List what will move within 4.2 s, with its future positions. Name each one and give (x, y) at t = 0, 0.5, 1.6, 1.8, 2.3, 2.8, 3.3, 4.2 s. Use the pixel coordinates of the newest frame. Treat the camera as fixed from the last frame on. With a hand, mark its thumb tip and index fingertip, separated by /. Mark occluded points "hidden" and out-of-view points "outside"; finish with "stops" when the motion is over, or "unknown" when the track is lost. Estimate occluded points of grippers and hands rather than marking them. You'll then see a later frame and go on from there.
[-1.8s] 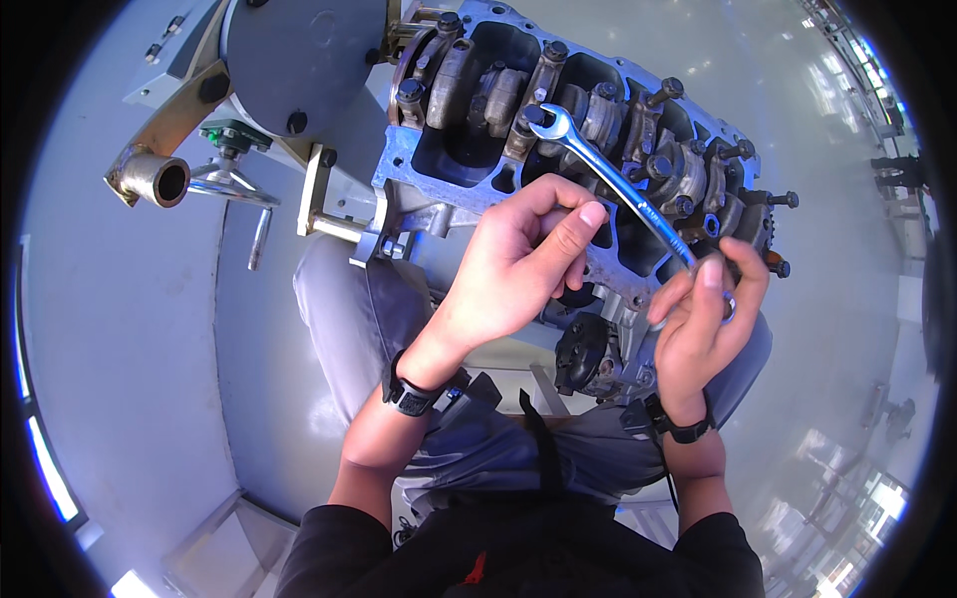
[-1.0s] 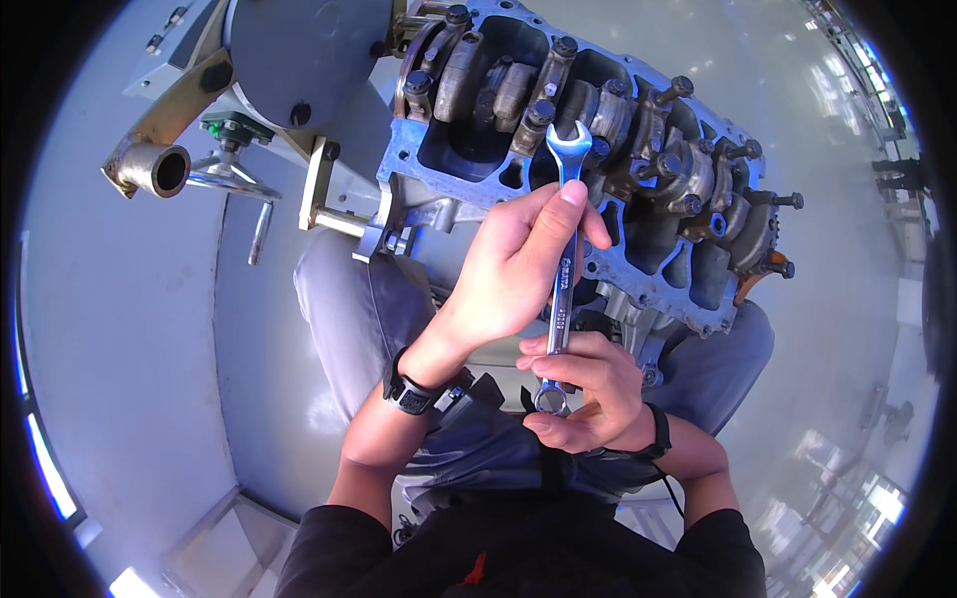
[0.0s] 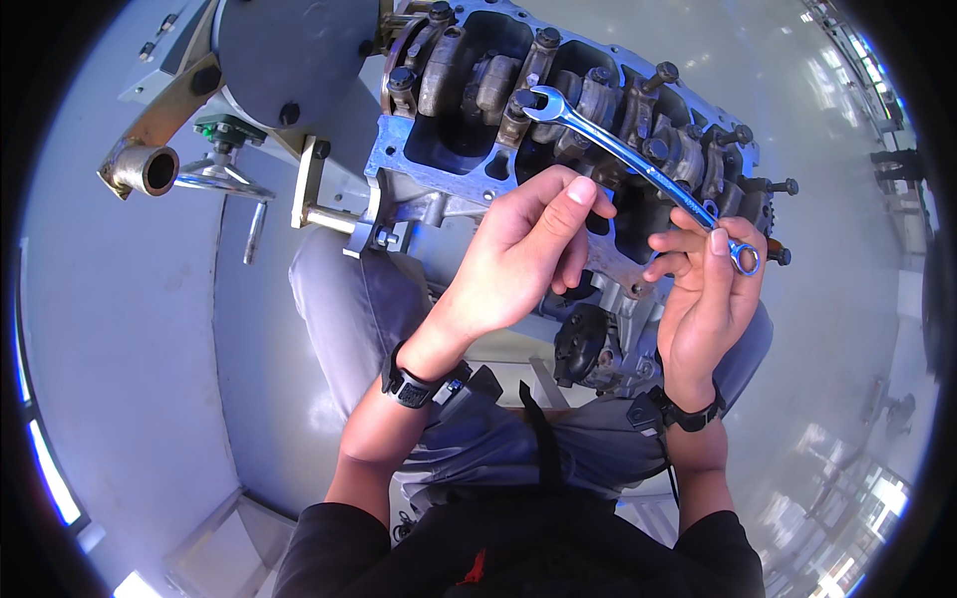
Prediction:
chrome combination wrench: (652, 172) (582, 252) (673, 135) (666, 183) (588, 242) (595, 230) (640, 193) (706, 24)
left hand: (580, 181)/(607, 216) (574, 180)/(604, 210) (578, 178)/(602, 210) (582, 184)/(606, 212) (572, 180)/(602, 225) (574, 173)/(601, 224) (570, 165)/(601, 221) (504, 136)/(544, 173)
right hand: (737, 245)/(728, 221) (552, 380)/(603, 340) (755, 170)/(740, 155) (735, 244)/(729, 228) (578, 332)/(616, 311) (590, 306)/(625, 298) (686, 248)/(699, 249) (765, 6)/(740, 19)

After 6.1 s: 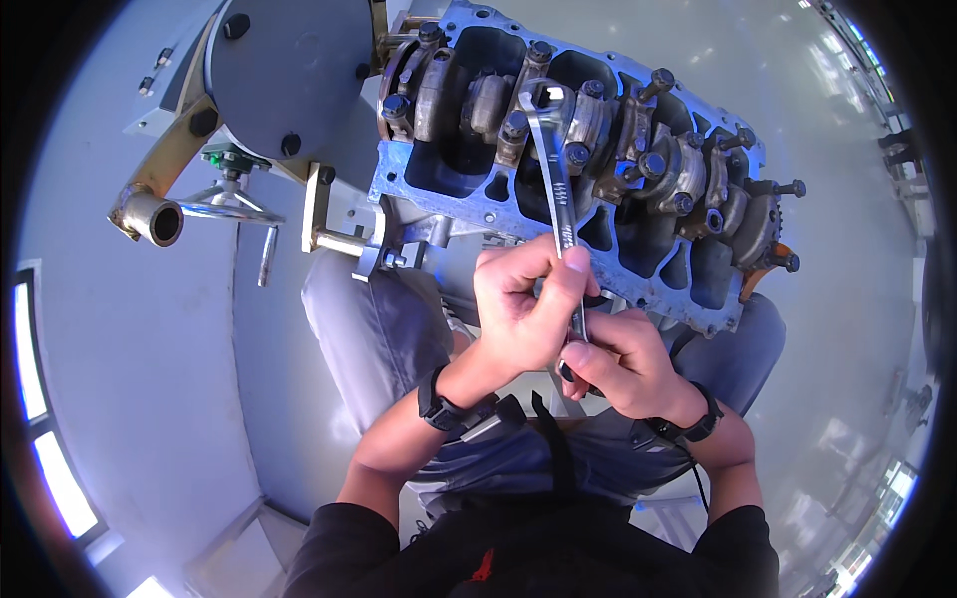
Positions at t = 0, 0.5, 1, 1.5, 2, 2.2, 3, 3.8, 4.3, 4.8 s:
chrome combination wrench: (562, 221) (565, 250) (564, 256) (630, 188) (635, 176) (634, 184) (660, 175) (572, 248) (556, 251) (564, 247)
left hand: (581, 253)/(587, 288) (564, 228)/(580, 286) (557, 211)/(578, 276) (572, 215)/(598, 251) (589, 222)/(606, 249) (588, 221)/(606, 249) (605, 237)/(621, 259) (572, 222)/(589, 256) (551, 205)/(576, 256) (547, 198)/(579, 259)
right hand: (568, 359)/(572, 372) (581, 380)/(593, 388) (600, 417)/(575, 385) (762, 284)/(695, 275) (744, 242)/(699, 207) (739, 267)/(705, 234) (778, 285)/(743, 262) (595, 436)/(595, 351) (564, 434)/(557, 356) (570, 426)/(570, 354)

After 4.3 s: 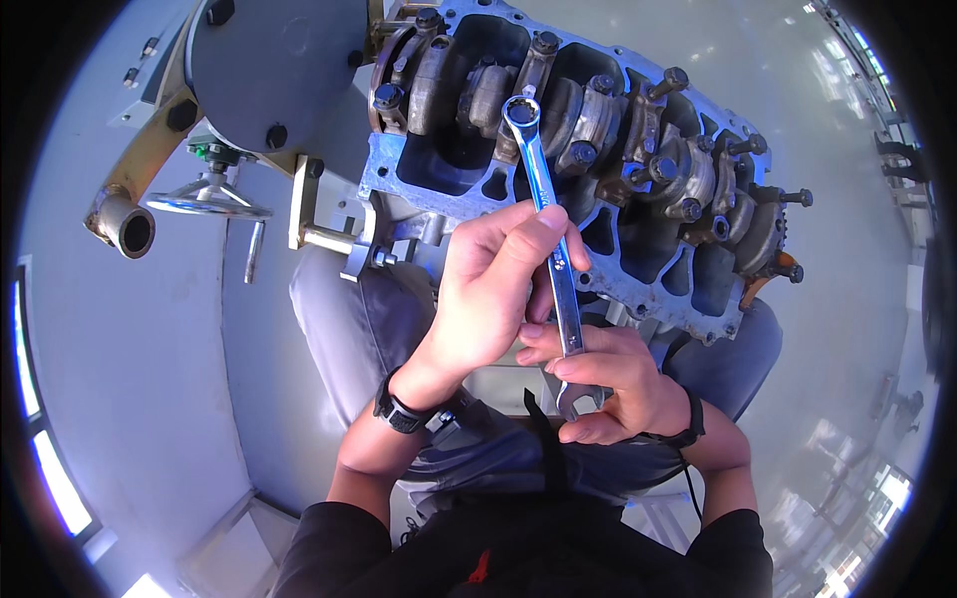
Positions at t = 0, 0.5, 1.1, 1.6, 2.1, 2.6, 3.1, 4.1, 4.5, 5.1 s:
chrome combination wrench: (558, 256) (567, 252) (601, 242) (655, 160) (648, 94) (594, 29) (369, 44) (661, 139) (647, 120) (667, 190)
dark hex-head bearing cap bolt: (520, 112) (522, 113) (522, 112) (520, 110) (551, 119) (571, 118) (559, 115) (520, 108) (522, 111) (510, 118)
left hand: (554, 207)/(578, 261) (550, 199)/(582, 265) (581, 214)/(590, 244) (576, 210)/(590, 238) (582, 226)/(604, 263) (580, 218)/(606, 254) (590, 234)/(608, 266) (640, 296)/(630, 294) (633, 299)/(624, 296) (592, 264)/(618, 253)
right hand: (560, 445)/(555, 367) (567, 438)/(569, 365) (656, 419)/(630, 358) (781, 250)/(767, 175) (726, 72)/(727, 52) outside (379, 85)/(390, 51) (797, 205)/(790, 137) (781, 133)/(748, 108) (779, 329)/(748, 303)

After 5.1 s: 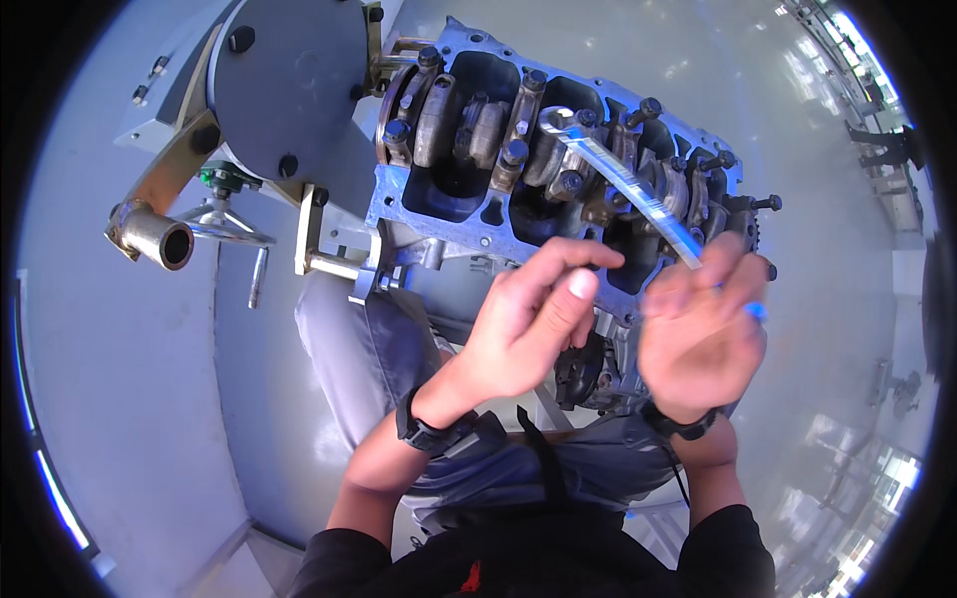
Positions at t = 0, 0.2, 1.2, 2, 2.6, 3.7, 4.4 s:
chrome combination wrench: (653, 209) (589, 257) (625, 225) (592, 73) (336, 111) (648, 175) (567, 262)
dark hex-head bearing cap bolt: (514, 151) (514, 151) (526, 143) (564, 145) hidden (512, 140) (521, 141)
left hand: (590, 278)/(612, 268) (569, 256)/(599, 274) (542, 232)/(575, 273) (558, 223)/(586, 266) (599, 268)/(613, 299) (574, 250)/(599, 286) (564, 253)/(598, 243)
right hand: (759, 321)/(730, 302) (623, 390)/(637, 364) (706, 315)/(746, 240) outside/(632, 6) (354, 139)/(347, 110) (757, 201)/(736, 181) (548, 382)/(592, 365)

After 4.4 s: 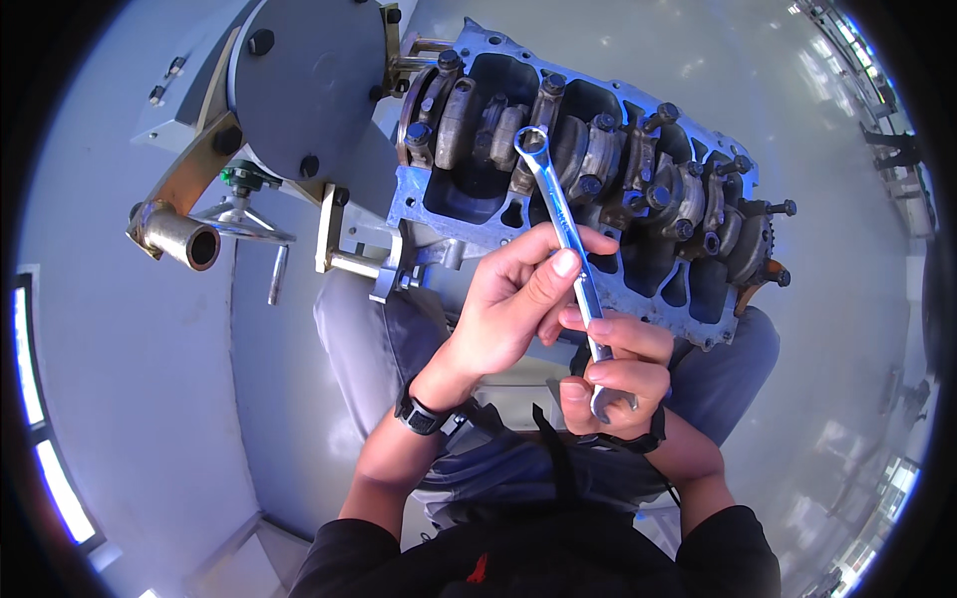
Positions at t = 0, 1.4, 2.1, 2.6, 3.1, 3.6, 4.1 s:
chrome combination wrench: (577, 266) (625, 264) (583, 274) (577, 280) (564, 280) (571, 276) (655, 183)
left hand: (574, 258)/(608, 248) (556, 229)/(592, 270) (559, 237)/(593, 274) (549, 228)/(588, 268) (557, 255)/(583, 286) (554, 247)/(577, 284) (555, 240)/(587, 279)
right hand: (558, 382)/(601, 366) (667, 379)/(711, 369) (563, 394)/(595, 403) (550, 392)/(578, 381) (525, 405)/(541, 394) (542, 431)/(572, 395) (764, 227)/(741, 175)

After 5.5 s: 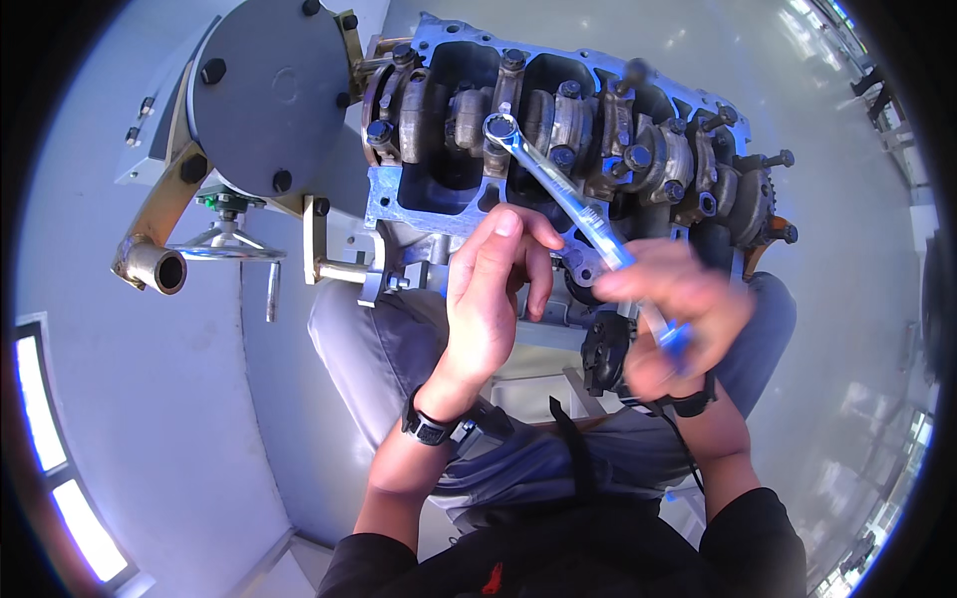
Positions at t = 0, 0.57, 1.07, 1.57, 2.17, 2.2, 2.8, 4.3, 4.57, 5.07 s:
chrome combination wrench: (595, 229) (694, 104) (561, 253) (541, 256) (531, 266) (530, 267) (536, 265) (598, 227) (595, 225) (589, 234)
left hand: (499, 215)/(552, 242) (501, 215)/(551, 242) (561, 259)/(574, 244) (532, 246)/(548, 252) (514, 221)/(561, 253) (513, 221)/(564, 254) (525, 225)/(573, 257) (525, 220)/(570, 251) (532, 224)/(571, 255) (543, 227)/(577, 256)
right hand: (631, 378)/(666, 272) (805, 250)/(800, 215) (544, 438)/(570, 391) (552, 443)/(573, 401) (517, 439)/(551, 419) (518, 440)/(553, 422) (524, 439)/(569, 416) (640, 361)/(671, 299) (640, 347)/(669, 298) (589, 365)/(656, 319)

